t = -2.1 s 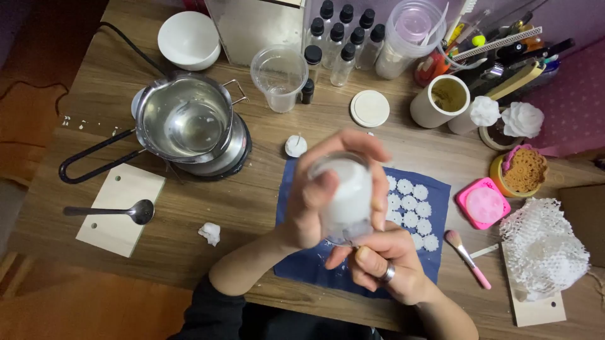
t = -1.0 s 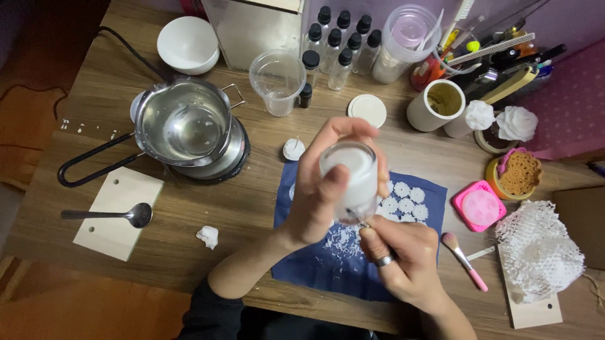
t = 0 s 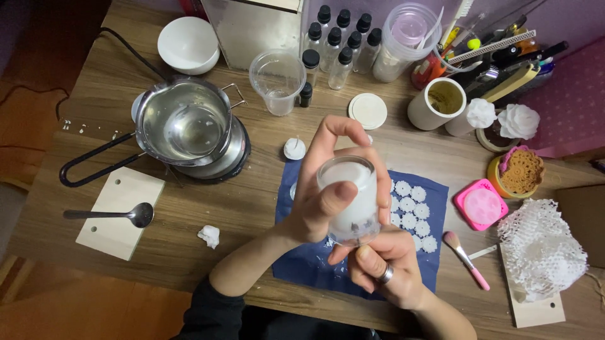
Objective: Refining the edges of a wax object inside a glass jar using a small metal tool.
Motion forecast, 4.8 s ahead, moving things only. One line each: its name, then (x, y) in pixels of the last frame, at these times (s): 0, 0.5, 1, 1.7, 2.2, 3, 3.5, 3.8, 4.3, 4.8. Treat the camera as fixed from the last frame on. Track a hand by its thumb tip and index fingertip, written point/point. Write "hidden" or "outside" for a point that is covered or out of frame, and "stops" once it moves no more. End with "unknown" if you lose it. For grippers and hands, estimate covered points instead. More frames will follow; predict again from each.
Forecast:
glass jar with white wax: (349, 199) (345, 204) (341, 196) (356, 206) (341, 206) (355, 211) (358, 216) (357, 213) (355, 203) (355, 190)
small metal carving tool: (358, 242) (356, 246) (354, 238) (363, 249) (360, 247) (363, 254) (361, 259) (360, 254) (364, 240) (370, 235)
left hand: (355, 187)/(360, 151) (352, 201)/(352, 159) (345, 188)/(339, 151) (351, 211)/(393, 202) (366, 213)/(379, 194) (376, 217)/(390, 197) (383, 229)/(392, 206) (382, 224)/(390, 201) (365, 208)/(381, 182) (330, 187)/(379, 145)
right hand: (363, 252)/(334, 261) (356, 253)/(356, 278) (356, 246)/(356, 263) (359, 254)/(368, 194) (360, 253)/(335, 257) (366, 264)/(342, 289) (358, 267)/(343, 284) (356, 259)/(339, 276) (366, 244)/(349, 253) (375, 244)/(340, 261)

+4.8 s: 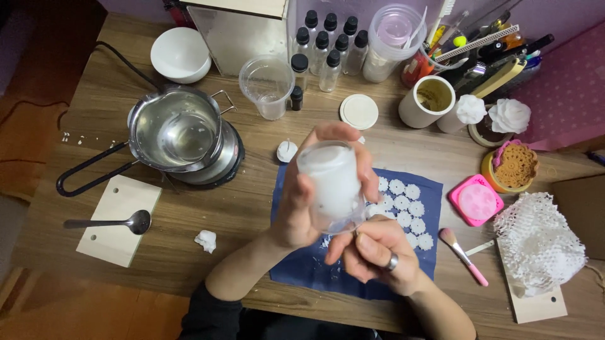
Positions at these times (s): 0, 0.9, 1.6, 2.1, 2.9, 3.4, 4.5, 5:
glass jar with white wax: (332, 187) (350, 211) (347, 199) (334, 192) (328, 195) (327, 199) (331, 208) (330, 206)
small metal carving tool: (355, 231) (359, 258) (363, 240) (357, 230) (347, 235) (348, 241) (350, 251) (348, 248)
left hand: (305, 184)/(355, 143) (337, 214)/(386, 173) (348, 208)/(370, 161) (313, 192)/(363, 125) (304, 193)/(358, 158) (299, 198)/(353, 163) (318, 216)/(364, 176) (321, 214)/(361, 175)
right hand: (359, 240)/(329, 259) (360, 265)/(345, 286) (361, 250)/(343, 260) (377, 237)/(336, 246) (358, 242)/(336, 261) (362, 247)/(332, 258) (360, 261)/(334, 278) (356, 256)/(331, 260)

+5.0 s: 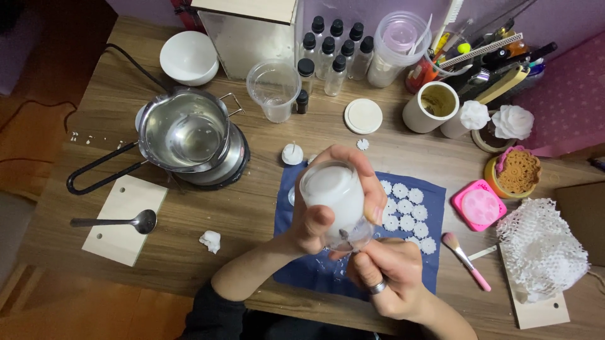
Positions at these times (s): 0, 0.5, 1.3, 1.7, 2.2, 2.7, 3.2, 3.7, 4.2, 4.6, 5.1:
glass jar with white wax: (337, 205) (346, 182) (337, 203) (337, 200) (336, 191) (333, 198) (335, 198) (340, 200) (338, 194) (342, 189) (329, 196)
small metal carving tool: (353, 247) (373, 220) (361, 241) (360, 242) (357, 229) (353, 236) (352, 234) (352, 238) (355, 226) (357, 217) (350, 236)
left hand: (328, 213)/(367, 176) (319, 168)/(379, 121) (346, 212)/(371, 181) (355, 213)/(368, 177) (354, 196)/(361, 162) (313, 181)/(364, 178) (333, 185)/(365, 178) (345, 192)/(372, 184) (349, 185)/(365, 174) (341, 175)/(367, 168) (318, 181)/(355, 175)
right hand: (361, 255)/(335, 259) (379, 231)/(355, 236) (366, 251)/(343, 259) (363, 249)/(340, 256) (361, 240)/(349, 230) (361, 245)/(336, 261) (357, 246)/(350, 270) (353, 243)/(348, 265) (356, 233)/(351, 250) (361, 223)/(351, 243) (357, 244)/(355, 273)

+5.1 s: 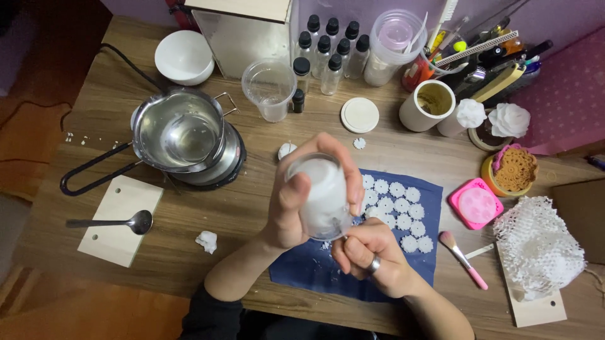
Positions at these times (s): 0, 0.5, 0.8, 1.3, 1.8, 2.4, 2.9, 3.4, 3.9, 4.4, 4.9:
glass jar with white wax: (320, 195) (326, 205) (322, 202) (321, 189) (321, 201) (324, 202) (327, 207) (341, 198) (340, 197) (338, 209) (339, 208)
small metal carving tool: (343, 235) (340, 244) (340, 240) (340, 224) (339, 241) (346, 238) (342, 246) (365, 225) (354, 229) (350, 248) (349, 245)
left hand: (306, 180)/(346, 174) (329, 193)/(361, 187) (328, 194)/(354, 182) (313, 169)/(340, 163) (311, 181)/(346, 178) (315, 186)/(349, 178) (323, 198)/(355, 183) (321, 203)/(362, 162) (327, 175)/(369, 163) (333, 204)/(374, 181) (339, 209)/(374, 182)
right hand: (350, 243)/(349, 272) (346, 250)/(343, 273) (343, 248)/(339, 263) (345, 233)/(345, 251) (343, 248)/(342, 277) (351, 248)/(346, 274) (344, 253)/(339, 274) (364, 236)/(361, 255) (356, 242)/(344, 269) (353, 261)/(347, 287) (348, 254)/(345, 276)

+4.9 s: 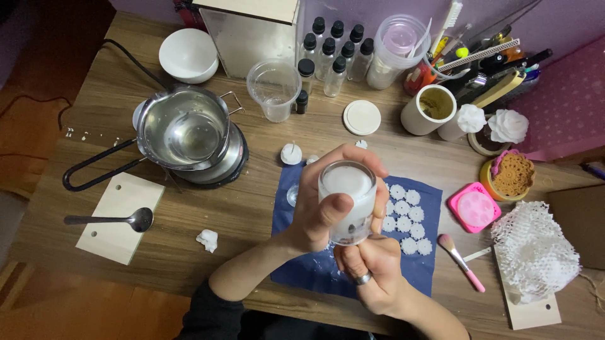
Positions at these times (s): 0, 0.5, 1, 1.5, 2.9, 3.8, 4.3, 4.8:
glass jar with white wax: (347, 201) (346, 181) (346, 193) (346, 204) (331, 207) (348, 212) (340, 205) (343, 212)
small metal carving tool: (352, 241) (367, 212) (359, 231) (357, 244) (358, 241) (357, 254) (359, 244) (357, 254)
left hand: (348, 201)/(380, 177) (319, 166)/(372, 132) (319, 182)/(379, 158) (357, 213)/(384, 178) (308, 228)/(349, 181) (333, 217)/(379, 178) (329, 208)/(381, 170) (354, 224)/(374, 184)
right hand: (351, 249)/(347, 272) (363, 220)/(357, 244) (362, 239)/(351, 269) (357, 255)/(351, 281) (364, 250)/(346, 263) (358, 260)/(350, 270) (363, 251)/(341, 277) (360, 265)/(343, 286)

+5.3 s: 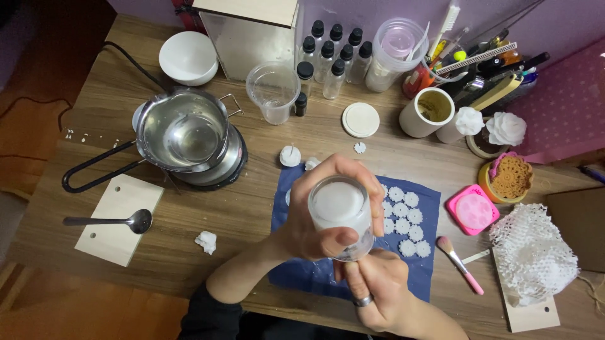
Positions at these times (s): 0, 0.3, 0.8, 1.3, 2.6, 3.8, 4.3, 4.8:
glass jar with white wax: (341, 216) (338, 209) (341, 208) (334, 213) (333, 214) (338, 215) (322, 210) (342, 219)
small metal carving tool: (350, 259) (350, 247) (352, 243) (350, 249) (347, 255) (350, 253) (344, 252) (356, 254)
left hand: (355, 237)/(371, 190) (342, 219)/(359, 179) (334, 209)/(355, 175) (313, 212)/(348, 184) (326, 221)/(354, 182) (331, 223)/(354, 183) (299, 205)/(336, 175) (332, 221)/(360, 188)
right hand: (355, 268)/(337, 280) (355, 254)/(343, 261) (358, 246)/(345, 261) (356, 258)/(343, 278) (353, 259)/(345, 275) (354, 257)/(346, 280) (349, 262)/(338, 278) (359, 260)/(349, 281)

